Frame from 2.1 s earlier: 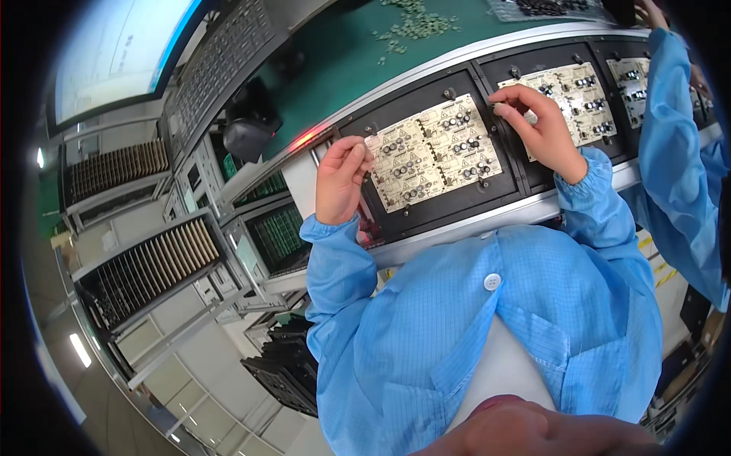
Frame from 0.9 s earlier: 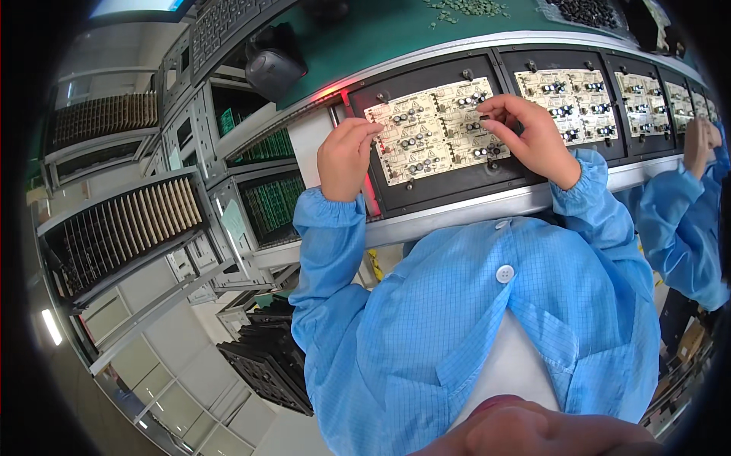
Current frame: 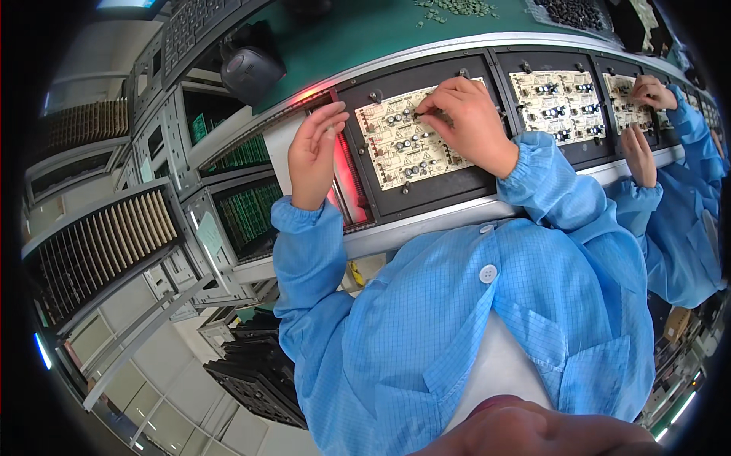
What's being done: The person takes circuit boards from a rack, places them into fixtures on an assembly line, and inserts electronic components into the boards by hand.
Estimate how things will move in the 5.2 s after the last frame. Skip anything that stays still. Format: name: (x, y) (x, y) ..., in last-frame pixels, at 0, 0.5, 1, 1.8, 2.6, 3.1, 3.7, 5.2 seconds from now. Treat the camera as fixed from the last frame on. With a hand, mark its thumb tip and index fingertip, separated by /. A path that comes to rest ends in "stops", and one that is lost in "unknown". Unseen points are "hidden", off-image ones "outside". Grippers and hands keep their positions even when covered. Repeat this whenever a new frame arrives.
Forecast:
small black capacitor: hidden hidden hidden hidden (517, 44) (430, 127) (424, 138) (426, 135)
left hand: (339, 128)/(335, 104) (335, 127)/(333, 108) (334, 137)/(336, 127) (369, 158)/(372, 153) (374, 121)/(373, 113) (386, 47)/(382, 44) (356, 140)/(354, 133) (382, 179)/(389, 178)
right hand: (427, 118)/(426, 110) (424, 115)/(427, 112) (514, 14)/(518, 7) (535, 4)/outside (516, 18)/(494, 19) (440, 132)/(435, 122) (434, 142)/(433, 134) (462, 123)/(443, 127)

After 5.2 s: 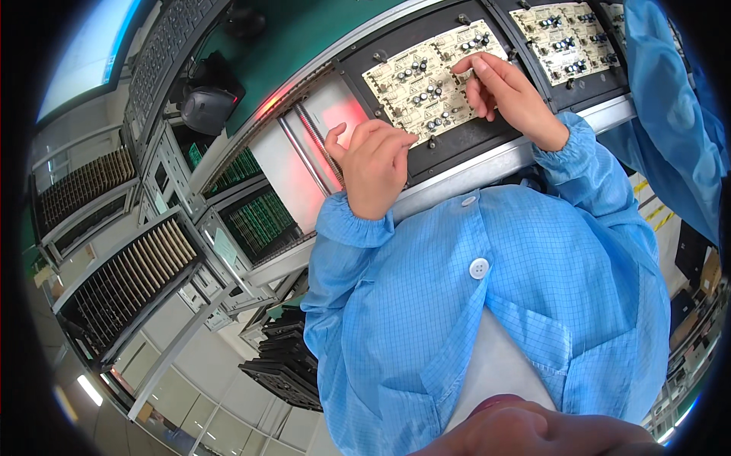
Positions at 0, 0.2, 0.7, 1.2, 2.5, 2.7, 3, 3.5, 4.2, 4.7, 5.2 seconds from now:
black fixture tray: (276, 383) (276, 383) (276, 383) (276, 383) (276, 383) (276, 383) (269, 412) (243, 377) (307, 161) (330, 145) (330, 145)
left hand: (403, 144)/(410, 141) (403, 145)/(412, 144) (404, 146)/(413, 143) (405, 146)/(415, 143) (402, 143)/(403, 129) (275, 229)/(266, 224) (291, 364)/(273, 385) (263, 346)/(240, 350) (303, 195)/(266, 187) (207, 221)/(202, 220) (203, 236)/(202, 233)
right hand: (472, 68)/(453, 78) (479, 67)/(460, 67) (469, 120)/(463, 110) (470, 120)/(467, 113) (468, 114)/(465, 111) (477, 102)/(472, 92) (417, 108)/(412, 100) (414, 138)/(412, 134) (396, 178)/(386, 175) (414, 173)/(406, 170) (410, 171)/(406, 167)

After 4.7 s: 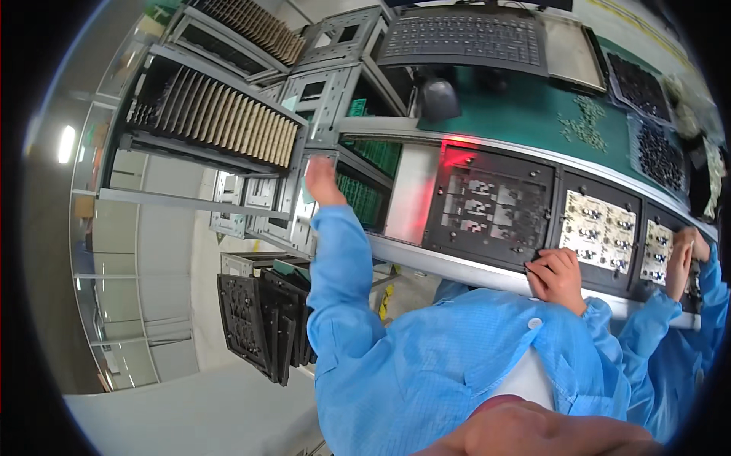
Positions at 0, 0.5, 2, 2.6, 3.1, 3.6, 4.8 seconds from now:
cream circuit board panel: hidden (293, 149) (391, 150) (481, 199) (500, 202) (499, 209) (499, 209)
left hand: (323, 160)/(316, 154) (293, 165)/(294, 163) (431, 185)/(408, 157) (499, 263)/(501, 231) (448, 234)/(449, 225) (456, 240)/(462, 222) (443, 198)/(447, 176)
right hand: (532, 274)/(531, 268) (529, 270)/(532, 265) (519, 260)/(523, 258) (522, 229)/(527, 203) (541, 221)/(545, 201) (533, 237)/(538, 228) (549, 217)/(550, 202)

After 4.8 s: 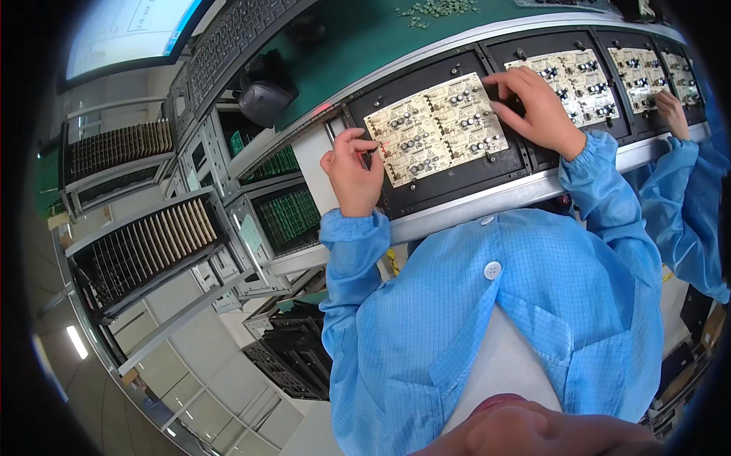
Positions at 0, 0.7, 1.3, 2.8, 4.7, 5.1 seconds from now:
small black capacitor: hidden hidden hidden hidden (493, 56) (478, 85)
left hand: (375, 155)/(361, 132) (380, 113)/(383, 107) (438, 26)/(424, 9) (406, 19)/(403, 14) (433, 114)/(438, 112) (423, 112)/(426, 103)
right hand: (501, 107)/(491, 89) (480, 85)/(462, 76) (494, 44)/(489, 28) outside (496, 59)/(482, 52) (482, 93)/(480, 83)

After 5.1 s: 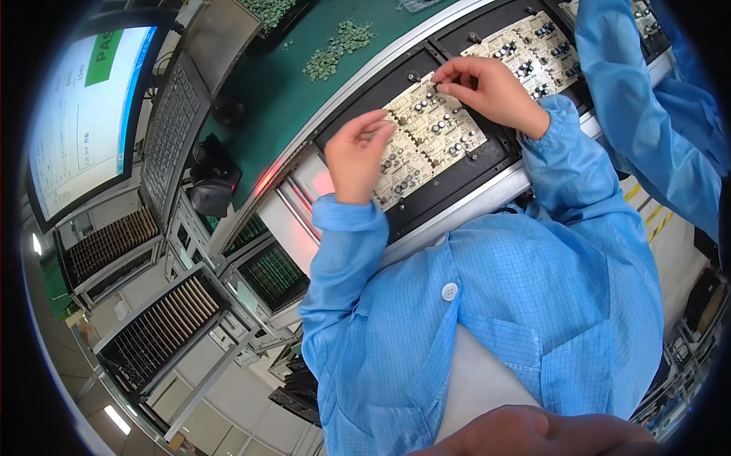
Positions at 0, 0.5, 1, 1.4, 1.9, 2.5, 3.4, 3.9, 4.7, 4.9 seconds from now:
small black capacitor: hidden hidden hidden hidden (468, 94) (461, 111) hidden hidden hidden hidden
left hand: (386, 129)/(386, 117) (370, 135)/(384, 128) (390, 145)/(395, 136) (416, 148)/(414, 143) (418, 147)/(421, 143) (381, 143)/(386, 129) (398, 165)/(402, 154) (435, 162)/(435, 155) (404, 146)/(404, 130) (393, 150)/(394, 131)
right hand: (441, 89)/(435, 78) (445, 96)/(445, 86) (445, 98)/(450, 90) (455, 93)/(446, 81) (470, 86)/(458, 88) (469, 117)/(471, 108) (438, 36)/(440, 33) (426, 25)/(424, 17) (488, 129)/(488, 121) (488, 128)/(489, 120)

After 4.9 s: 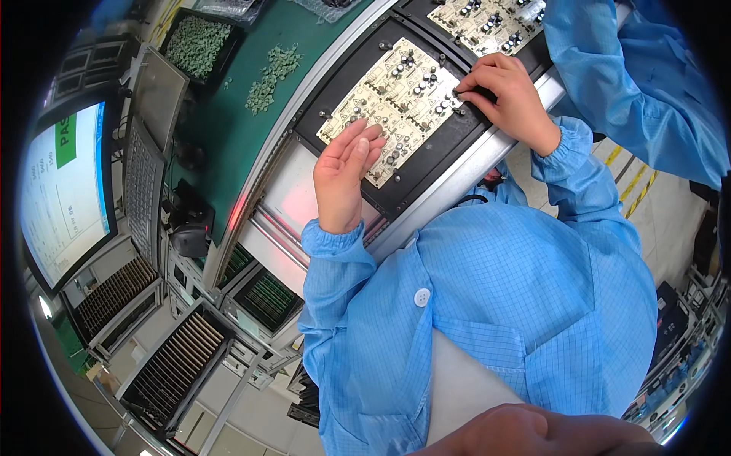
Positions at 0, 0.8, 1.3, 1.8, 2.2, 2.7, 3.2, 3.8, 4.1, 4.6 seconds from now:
small black capacitor: hidden hidden hidden (389, 15) (384, 51) (378, 94) (378, 96) (380, 90) stops
left hand: (365, 144)/(362, 122) (362, 149)/(369, 139) (338, 155)/(335, 146) (345, 140)/(344, 136) (349, 138)/(349, 134) (328, 149)/(328, 127) (346, 149)/(344, 138) (371, 149)/(373, 143) (374, 151)/(379, 143) (288, 85)/(282, 84)
right hand: (468, 95)/(467, 87) (461, 85)/(456, 77) outside (394, 0)/(391, 12) outside (386, 94)/(380, 84) (386, 98)/(385, 89) (406, 65)/(389, 57) (403, 66)/(388, 52) (404, 95)/(389, 83)

